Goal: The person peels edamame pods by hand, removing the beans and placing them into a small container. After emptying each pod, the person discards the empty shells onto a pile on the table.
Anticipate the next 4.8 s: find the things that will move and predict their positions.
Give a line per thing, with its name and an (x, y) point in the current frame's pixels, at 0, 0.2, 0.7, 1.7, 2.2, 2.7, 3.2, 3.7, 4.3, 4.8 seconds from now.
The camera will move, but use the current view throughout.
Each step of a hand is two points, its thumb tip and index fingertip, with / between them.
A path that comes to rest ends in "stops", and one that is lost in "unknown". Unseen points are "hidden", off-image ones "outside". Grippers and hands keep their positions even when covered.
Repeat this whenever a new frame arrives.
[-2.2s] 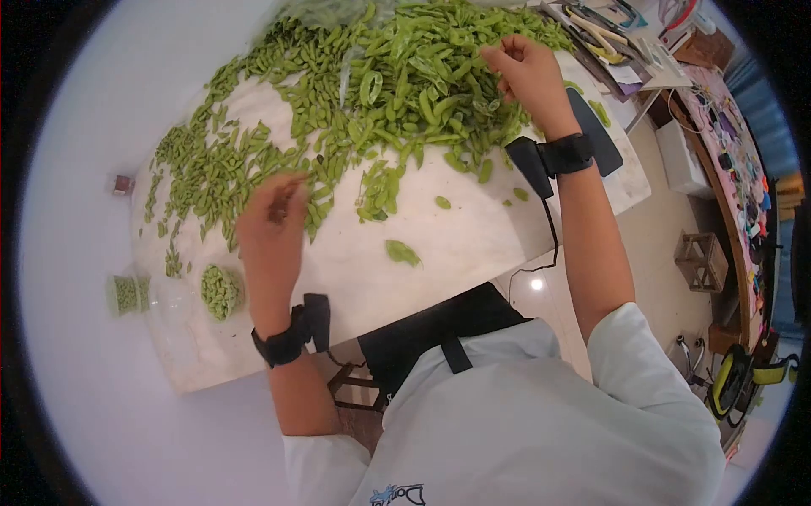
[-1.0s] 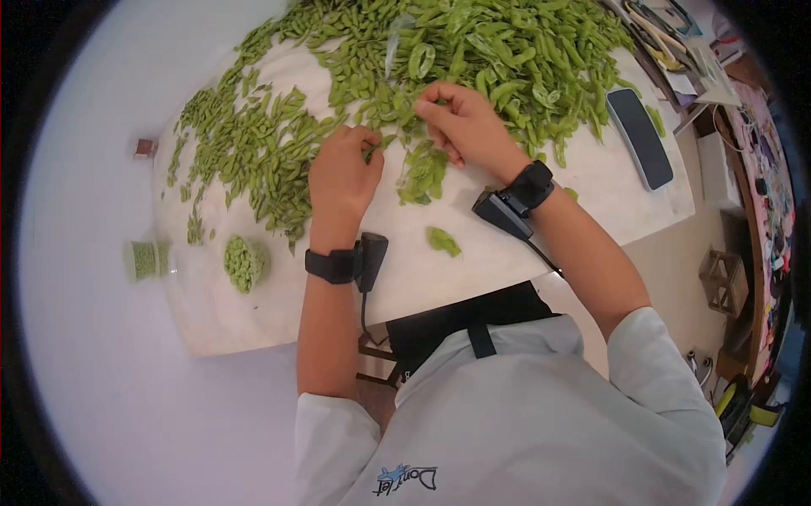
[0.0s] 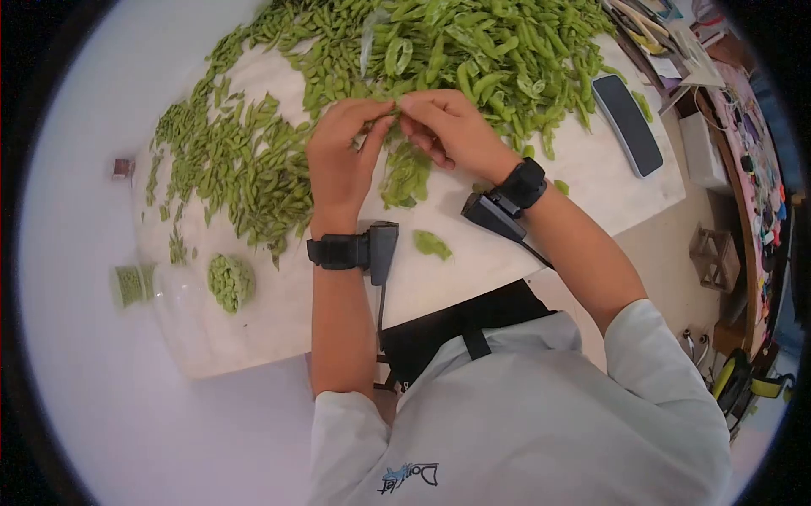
green edamame pod: (395, 110) (397, 112) (391, 120) (381, 108) (379, 115) (381, 111) (382, 123) (387, 120) (393, 109) (398, 100)
left hand: (385, 119)/(386, 107) (383, 123)/(381, 109) (385, 119)/(393, 119) (379, 115)/(384, 96) (382, 119)/(387, 111) (378, 112)/(387, 111) (357, 115)/(379, 117) (377, 109)/(390, 109) (421, 119)/(410, 133) (388, 107)/(394, 98)
right hand: (404, 103)/(417, 135) (402, 104)/(416, 138) (394, 126)/(411, 149) (394, 118)/(396, 129) (396, 121)/(400, 137) (396, 121)/(400, 131) (392, 128)/(396, 141) (398, 123)/(401, 143) (448, 62)/(442, 69) (401, 112)/(410, 109)

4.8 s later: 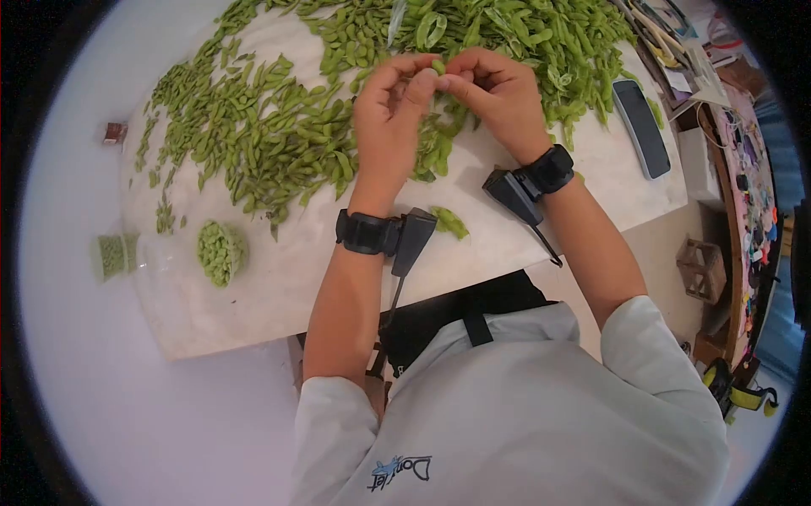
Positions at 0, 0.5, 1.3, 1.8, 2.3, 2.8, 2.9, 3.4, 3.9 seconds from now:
green edamame pod: (438, 67) (430, 79) (426, 71) (425, 78) (429, 86) (430, 78) (429, 76) (427, 80) (426, 86)
left hand: (429, 72)/(434, 65) (414, 77)/(417, 82) (418, 81)/(421, 69) (414, 86)/(420, 71) (420, 91)/(424, 79) (419, 86)/(413, 76) stops
right hand: (440, 80)/(448, 79) (436, 91)/(438, 87) (440, 78)/(438, 82) (440, 81)/(437, 88) (446, 79)/(446, 106) stops

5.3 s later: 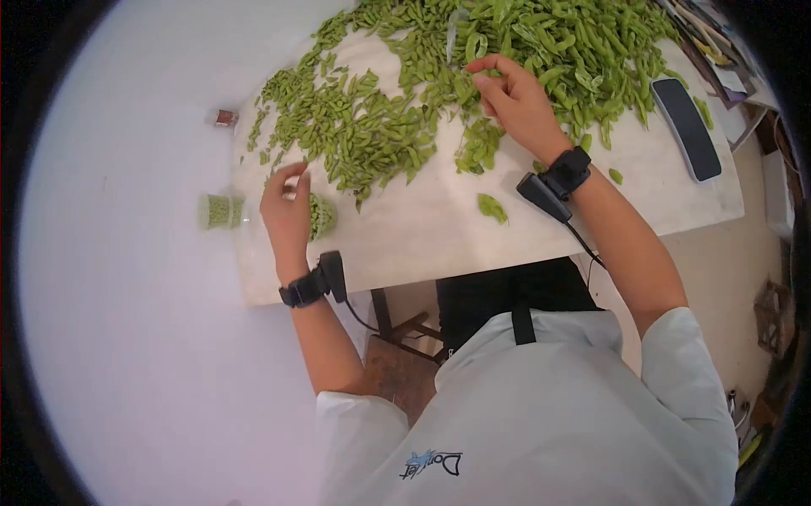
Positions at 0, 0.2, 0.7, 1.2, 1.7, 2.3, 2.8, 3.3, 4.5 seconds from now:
green edamame pod: hidden hidden hidden hidden (415, 78) (457, 57) (460, 79) (461, 87) (463, 85)
left hand: (305, 175)/(303, 165) (323, 118)/(326, 112) (394, 54)/(393, 46) (409, 69)/(405, 56) (411, 85)/(414, 74) (448, 59)/(451, 46) (453, 87)/(459, 74) (454, 93)/(463, 79) (457, 90)/(464, 80)
right hand: (477, 82)/(471, 75) (477, 82)/(472, 76) (477, 86)/(471, 80) (482, 87)/(476, 79) (478, 89)/(474, 83) (480, 71)/(473, 80) (471, 82)/(471, 94) (467, 91)/(472, 112) (471, 89)/(478, 109)

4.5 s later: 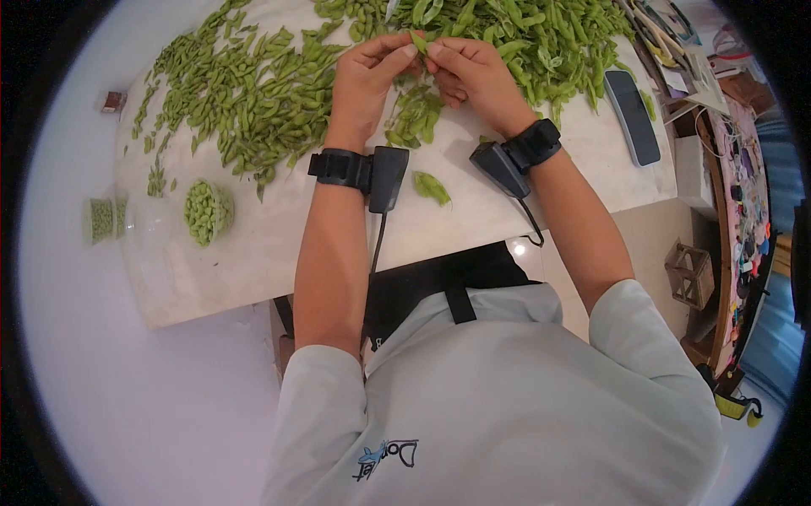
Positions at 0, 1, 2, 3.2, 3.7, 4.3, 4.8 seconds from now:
green edamame pod: (419, 44) (415, 49) (415, 37) (414, 51) (419, 55) (428, 60) (426, 45)
left hand: (409, 50)/(417, 40) (408, 56)/(411, 49) (399, 47)/(410, 44) (406, 51)/(414, 50) (412, 56)/(415, 56) (419, 55)/(422, 61) (432, 56)/(434, 52)

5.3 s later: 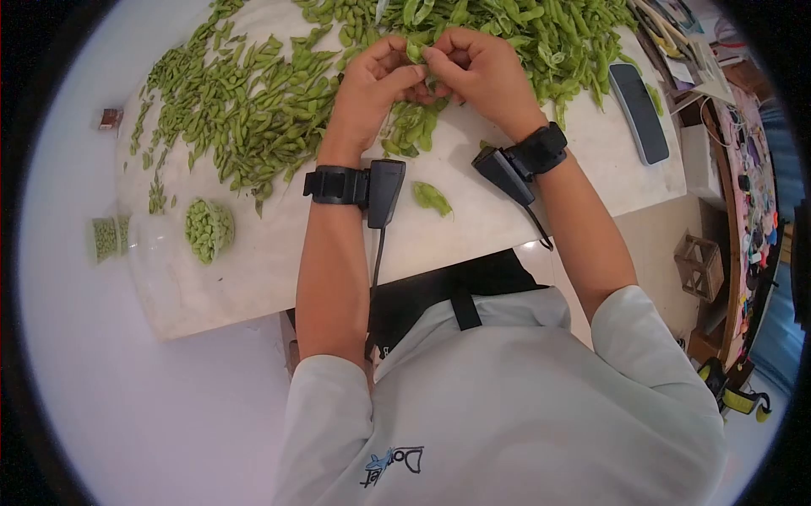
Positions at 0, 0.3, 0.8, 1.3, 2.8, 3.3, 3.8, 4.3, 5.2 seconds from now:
green edamame pod: (414, 53) (411, 59) (426, 58) (433, 49) (421, 63) hidden hidden hidden hidden
left hand: (420, 67)/(420, 58) (418, 74)/(417, 62) (417, 73)/(414, 52) (424, 68)/(430, 52) (415, 63)/(401, 58) (184, 187)/(191, 176) (183, 222)/(188, 203) (185, 230)/(194, 209) outside
right hand: (427, 56)/(433, 66) (422, 68)/(432, 70) (435, 49)/(438, 69) (445, 38)/(445, 60) (425, 55)/(438, 72) (423, 56)/(436, 77) (420, 59)/(434, 77) (430, 74)/(435, 79) (452, 70)/(430, 75)

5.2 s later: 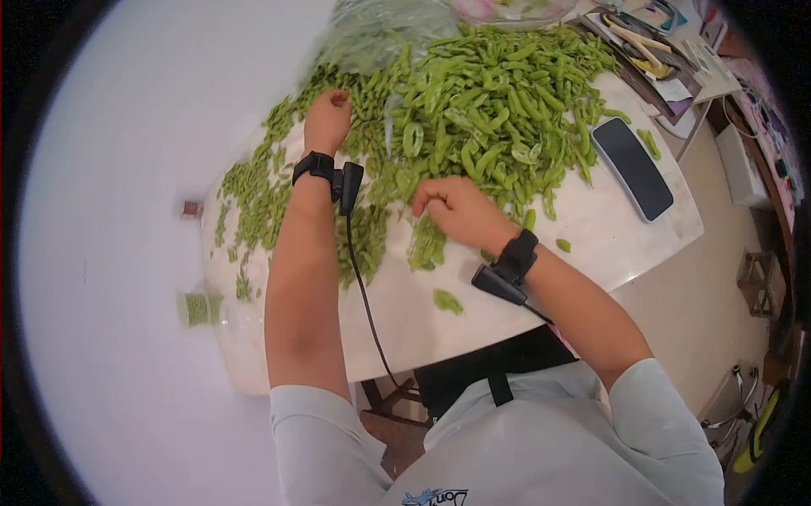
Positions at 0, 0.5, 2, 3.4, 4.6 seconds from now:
green edamame pod: hidden hidden (385, 210) (398, 208) (402, 207)
left hand: (348, 101)/(344, 95) (362, 107)/(354, 103) (375, 213)/(387, 211) (393, 213)/(399, 206) (397, 211)/(402, 207)
right hand: (436, 204)/(422, 211) (429, 209)/(417, 215) (397, 219)/(410, 230) (403, 216)/(413, 225) (406, 211)/(420, 224)

